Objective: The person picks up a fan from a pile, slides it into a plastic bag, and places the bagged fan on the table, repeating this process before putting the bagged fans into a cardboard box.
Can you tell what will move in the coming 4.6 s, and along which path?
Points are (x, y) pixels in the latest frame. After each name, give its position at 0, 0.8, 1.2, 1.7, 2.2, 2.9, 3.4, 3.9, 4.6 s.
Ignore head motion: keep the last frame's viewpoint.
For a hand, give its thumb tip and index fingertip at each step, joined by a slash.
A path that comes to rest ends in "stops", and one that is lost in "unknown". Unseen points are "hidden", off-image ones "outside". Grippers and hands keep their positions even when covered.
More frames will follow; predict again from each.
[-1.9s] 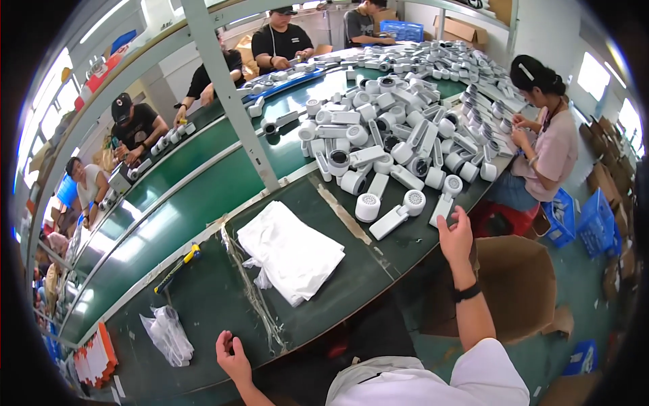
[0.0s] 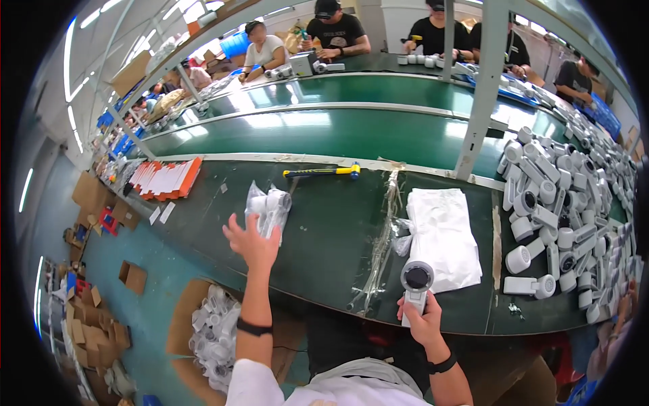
bundle of bagged white fans: (268, 212) (269, 221) (218, 265) (214, 327) (207, 323) hidden hidden hidden hidden
white handheld fan: (416, 289) (425, 284) (422, 280) (423, 264) (424, 271) (446, 310) (508, 317) (496, 315) (487, 302)
left hand: (272, 229)/(257, 219) (279, 240)/(269, 234) (233, 279)/(223, 280) (226, 330)/(224, 331) (224, 321)/(212, 323) (302, 264)/(295, 239) (375, 278)/(380, 258) (438, 281)/(439, 277) (444, 268)/(446, 263)
right hand: (406, 304)/(408, 295) (419, 293)/(420, 289) (417, 291)/(418, 286) (415, 288)/(417, 280) (415, 289)/(417, 282) (429, 321)/(434, 311) (485, 322)/(492, 316) (475, 322)/(482, 317) (462, 310)/(474, 299)

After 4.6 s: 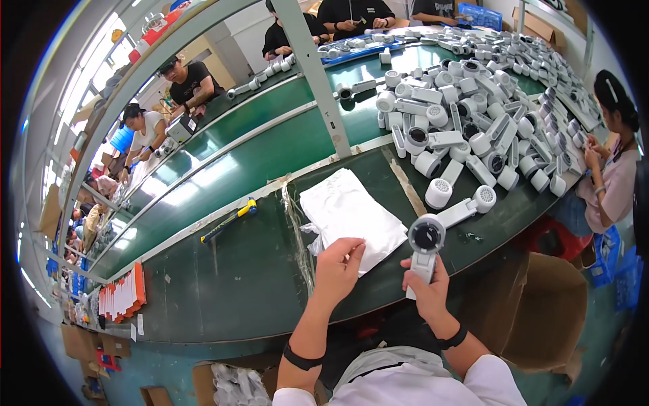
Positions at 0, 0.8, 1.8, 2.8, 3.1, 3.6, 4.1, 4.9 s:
white handheld fan: (424, 253) (429, 241) (397, 271) (347, 261) (300, 286) (211, 288) (215, 284) (207, 283)
translucent plastic bag: (357, 225) (369, 238) (359, 235) (343, 262) (298, 283) (211, 288) (215, 282) (206, 281)
white handheld fan: (469, 207) (469, 207) (469, 207) (469, 207) (469, 207) (470, 206) (474, 211) (439, 227)
left hand: (362, 247)/(363, 242) (372, 251)/(375, 250) (376, 254)/(377, 245) (357, 271)/(355, 255) (313, 282)/(311, 271) (219, 301)/(204, 294) (224, 297)/(198, 292) (220, 295)/(202, 293)
right hand: (406, 271)/(414, 255) (413, 261)/(419, 252) (403, 285)/(405, 251) (369, 268)/(358, 256) (347, 285)/(346, 277) (457, 218)/(464, 210) (455, 221)/(468, 209) (435, 262)/(443, 227)

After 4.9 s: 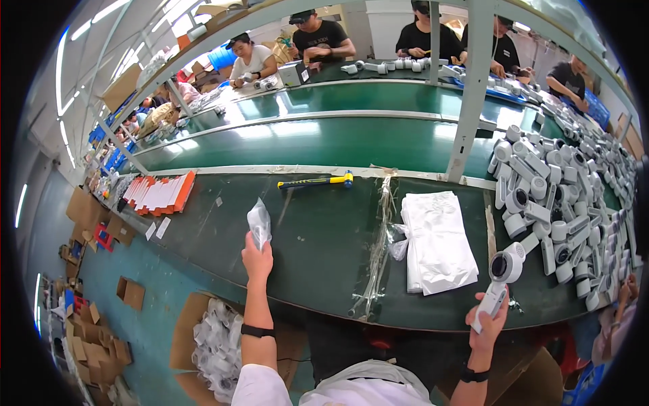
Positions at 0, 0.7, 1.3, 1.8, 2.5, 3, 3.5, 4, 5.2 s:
white handheld fan: (500, 281) (491, 289) (487, 294) (483, 287) (484, 299) (491, 283) (492, 282) (495, 294) (478, 312)
translucent plastic bag: hidden (438, 241) (442, 244) (434, 247) (438, 247) (445, 250) (449, 255) (447, 253) (454, 259)
left hand: (266, 244)/(248, 234) (433, 286)/(438, 278) (440, 268)/(441, 264) (425, 248)/(423, 244) (432, 259)/(431, 255) (445, 272)/(448, 265) (446, 270)/(450, 260) (447, 253)/(450, 254) (451, 264)/(456, 259)
right hand: (484, 310)/(501, 284) (466, 305)/(477, 292) (462, 302)/(475, 289) (455, 290)/(467, 284) (458, 303)/(470, 294) (461, 286)/(477, 278) (465, 287)/(478, 276) (470, 293)/(480, 289) (466, 329)/(487, 289)

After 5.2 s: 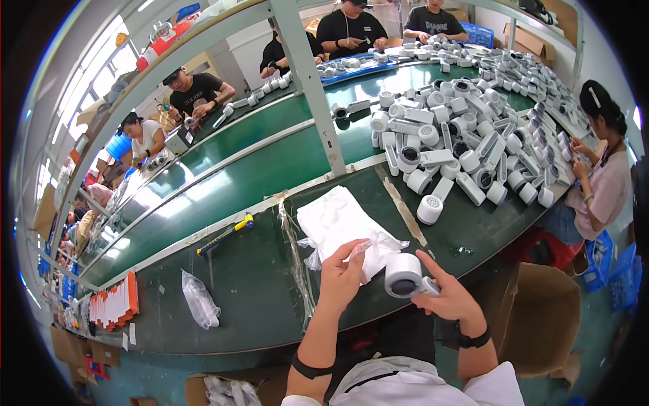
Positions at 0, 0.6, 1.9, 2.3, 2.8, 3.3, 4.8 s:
white handheld fan: (416, 281) (404, 277) (331, 271) (317, 275) (307, 271) (331, 243) (279, 288)
translucent plastic bag: (365, 246) (374, 250) (331, 269) (315, 260) (302, 263) (326, 242) (284, 288)
left hand: (363, 252)/(369, 245) (382, 258)/(391, 246) (339, 270)/(347, 259) (306, 273)/(335, 267) (307, 271)/(305, 259) (323, 277)/(309, 263) (279, 287)/(291, 283)
right hand: (414, 300)/(418, 255) (409, 293)/(405, 263) (362, 260)/(352, 253) (354, 277)/(351, 269) (333, 313)/(333, 266) (347, 283)/(341, 261) (346, 303)/(346, 307)

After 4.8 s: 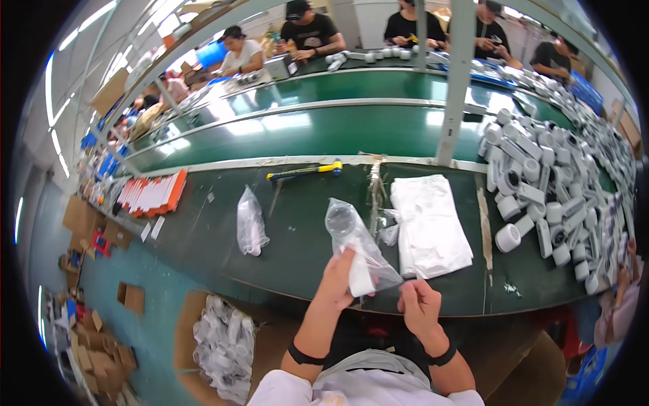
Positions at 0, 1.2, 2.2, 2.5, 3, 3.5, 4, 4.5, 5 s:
white handheld fan: (352, 247) (262, 223) (270, 228) stops
translucent plastic bag: (357, 249) (263, 221) (270, 228) stops
white handheld fan: (514, 233) (514, 233) (508, 232) (505, 242) (504, 271) (485, 256) (489, 284) (450, 289) (464, 265)
translucent plastic bag: hidden hidden (444, 226) (440, 226) (447, 228) (448, 237) (450, 240) (450, 235) (468, 259)
left hand: (347, 245)/(358, 246) (272, 236)/(250, 221) (429, 276)/(432, 264) (430, 270)/(430, 263) (445, 254)/(444, 250) (437, 252)/(441, 250) (443, 247)/(443, 245) (441, 258)/(446, 254) (460, 287)/(468, 280)
right hand: (403, 288)/(400, 292) (402, 302)/(401, 306) (518, 249)/(515, 225) (516, 255)/(517, 235) (481, 283)/(491, 268) (458, 262)/(465, 256) (470, 298)/(478, 282) (451, 308)/(457, 267) (451, 282)/(478, 254)

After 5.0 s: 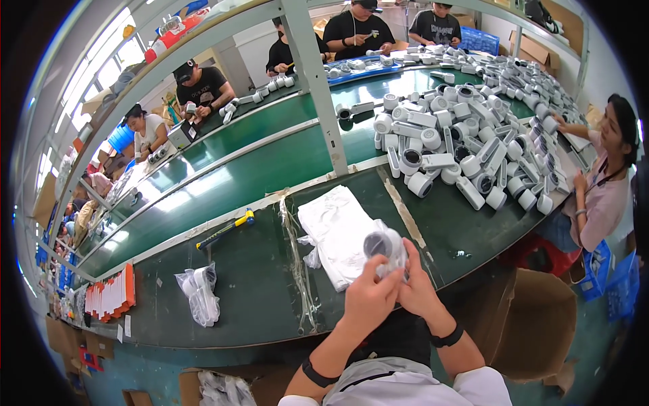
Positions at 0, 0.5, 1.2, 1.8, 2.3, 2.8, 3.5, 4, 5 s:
white handheld fan: (387, 258) (383, 256) (290, 263) (219, 291) stops
translucent plastic bag: (385, 252) (385, 260) (289, 264) (219, 291) stops
white handheld fan: (427, 160) (427, 160) (427, 160) (426, 166) (436, 184) (426, 260) (405, 248) (427, 255) (395, 275)
translucent plastic bag: hidden hidden hidden hidden (347, 237) (351, 236) (361, 245) (364, 250) (358, 247)
left hand: (395, 278)/(399, 269) (365, 278)/(356, 258) (295, 281)/(294, 273) (222, 307)/(208, 309) (348, 284)/(343, 272) (361, 260)/(358, 258) (358, 252)/(360, 251) (367, 256)/(363, 251) (353, 243)/(357, 242)
right hand: (388, 277)/(404, 240) (395, 258)/(388, 242) (370, 294)/(370, 288) (432, 179)/(437, 159) (431, 207)/(433, 193) (409, 281)/(415, 267) (386, 260)/(396, 249) (417, 267)/(422, 255) (398, 284)/(398, 243)

